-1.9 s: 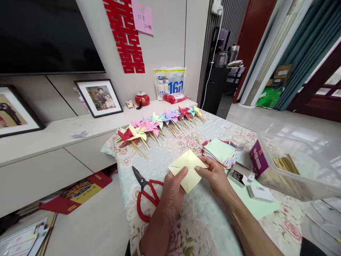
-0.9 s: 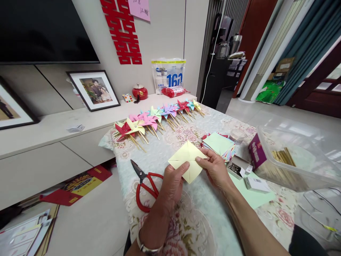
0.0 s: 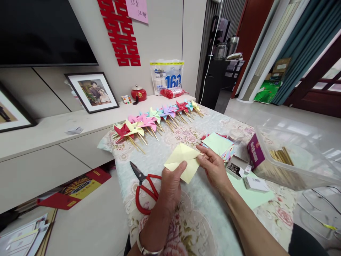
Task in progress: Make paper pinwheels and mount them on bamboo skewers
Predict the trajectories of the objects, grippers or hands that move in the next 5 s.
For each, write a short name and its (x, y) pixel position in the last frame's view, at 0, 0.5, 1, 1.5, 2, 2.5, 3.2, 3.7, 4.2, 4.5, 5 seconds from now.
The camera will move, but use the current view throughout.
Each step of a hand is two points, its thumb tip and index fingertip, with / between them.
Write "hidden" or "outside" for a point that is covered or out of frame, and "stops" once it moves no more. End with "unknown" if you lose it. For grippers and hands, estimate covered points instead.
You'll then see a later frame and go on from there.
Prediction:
left hand: (189, 161)/(184, 151) (187, 160)/(184, 152) (191, 165)/(190, 161) (189, 164)/(188, 159) (183, 160)/(181, 156) (183, 160)/(182, 155) (184, 161)/(181, 156) (187, 163)/(184, 158) (190, 167)/(189, 162) (188, 166)/(190, 164) (190, 167)/(192, 166)
right hand: (198, 156)/(197, 147) (191, 163)/(192, 154) (196, 166)/(194, 152) (195, 163)/(195, 148) (198, 161)/(194, 158) (194, 167)/(189, 165) (196, 168)/(187, 170) (195, 169)/(188, 169) (191, 169)/(194, 175) (191, 170)/(196, 175) (193, 172)/(197, 177)

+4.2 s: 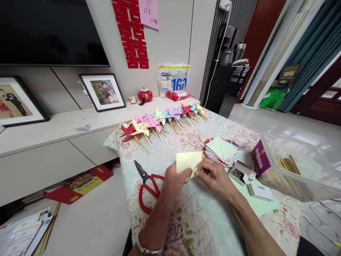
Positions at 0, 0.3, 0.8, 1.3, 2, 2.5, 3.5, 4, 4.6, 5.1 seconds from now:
pale yellow pinwheel paper: (189, 164) (189, 165) (191, 166) (191, 166) (198, 177) (200, 178) (194, 166) (192, 167) (187, 165) (186, 165)
left hand: (194, 169)/(193, 164) (192, 168)/(193, 166) (194, 169)/(195, 168) (195, 172)/(195, 171) (198, 178)/(199, 179) (199, 181)/(200, 181) (200, 170)/(197, 160) (197, 171)/(196, 163) (190, 167)/(189, 159) (190, 167)/(189, 158)
right hand: (195, 171)/(198, 177) (195, 172)/(199, 178) (196, 174)/(201, 179) (197, 174)/(201, 180) (203, 169)/(200, 153) (202, 180)/(193, 159) (197, 168)/(196, 157) (197, 169)/(194, 157) (206, 162)/(202, 157) (199, 172)/(195, 173)

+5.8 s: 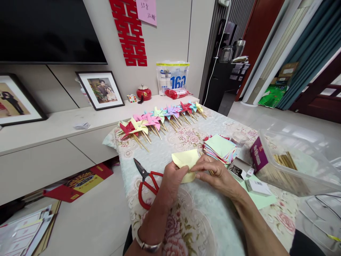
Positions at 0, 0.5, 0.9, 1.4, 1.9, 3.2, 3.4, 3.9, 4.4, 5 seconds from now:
pale yellow pinwheel paper: (186, 163) (188, 164) (188, 165) (189, 166) (189, 167) (196, 170) (197, 169) (201, 172) (203, 164) (201, 160)
left hand: (192, 168)/(193, 159) (191, 169)/(192, 161) (193, 170)/(194, 164) (193, 171)/(194, 164) (195, 171)/(195, 165) (192, 176)/(197, 174) (192, 175)/(195, 176) (199, 176)/(199, 176) (202, 155)/(200, 156) (205, 164)/(200, 157)
right hand: (195, 174)/(190, 172) (195, 171)/(197, 175) (197, 173)/(200, 176) (199, 173)/(201, 176) (198, 173)/(201, 177) (200, 167)/(195, 151) (199, 174)/(192, 153) (202, 176)/(193, 159) (206, 166)/(202, 146) (203, 162)/(203, 145)

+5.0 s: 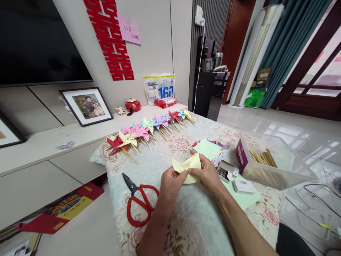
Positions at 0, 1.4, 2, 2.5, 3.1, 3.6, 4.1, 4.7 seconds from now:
pale yellow pinwheel paper: (188, 167) (174, 170) (178, 171) (179, 172) (179, 173) (180, 173) (180, 176) (185, 179)
left hand: (190, 171)/(187, 164) (176, 171)/(177, 167) (180, 174)/(181, 169) (183, 175)/(183, 170) (182, 177)/(184, 172) (182, 177)/(184, 173) (177, 180)/(181, 178) (179, 183)/(179, 183)
right hand: (188, 170)/(190, 151) (183, 177)/(180, 178) (184, 178)/(186, 181) (186, 176)/(188, 180) (187, 176)/(188, 180) (186, 177)/(188, 180) (192, 162)/(192, 151) (186, 181)/(179, 159)

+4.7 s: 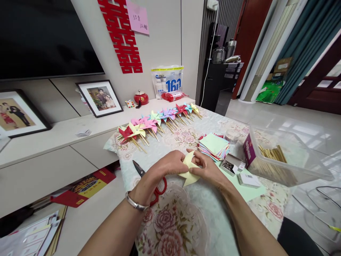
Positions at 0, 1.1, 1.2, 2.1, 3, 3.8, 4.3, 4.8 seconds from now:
pale yellow pinwheel paper: (190, 169) (191, 158) (190, 159) (181, 162) (182, 162) (182, 163) (184, 163) (185, 163)
left hand: (185, 172)/(185, 171) (197, 161)/(193, 154) (195, 161)/(192, 155) (184, 161)/(185, 160) (185, 164)/(186, 162) (185, 164)/(185, 163) (187, 165)/(187, 163) (188, 165)/(188, 164)
right hand: (191, 170)/(185, 150) (193, 160)/(194, 144) (192, 160)/(193, 145) (189, 164)/(185, 163) (189, 169)/(189, 172) (188, 170)/(188, 173) (189, 168)/(191, 172) (191, 168)/(194, 172)

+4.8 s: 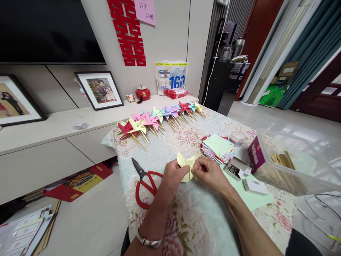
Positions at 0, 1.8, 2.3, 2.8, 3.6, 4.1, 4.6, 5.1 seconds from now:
left hand: (192, 167)/(191, 165) (187, 160)/(188, 160) (189, 162)/(189, 162) stops

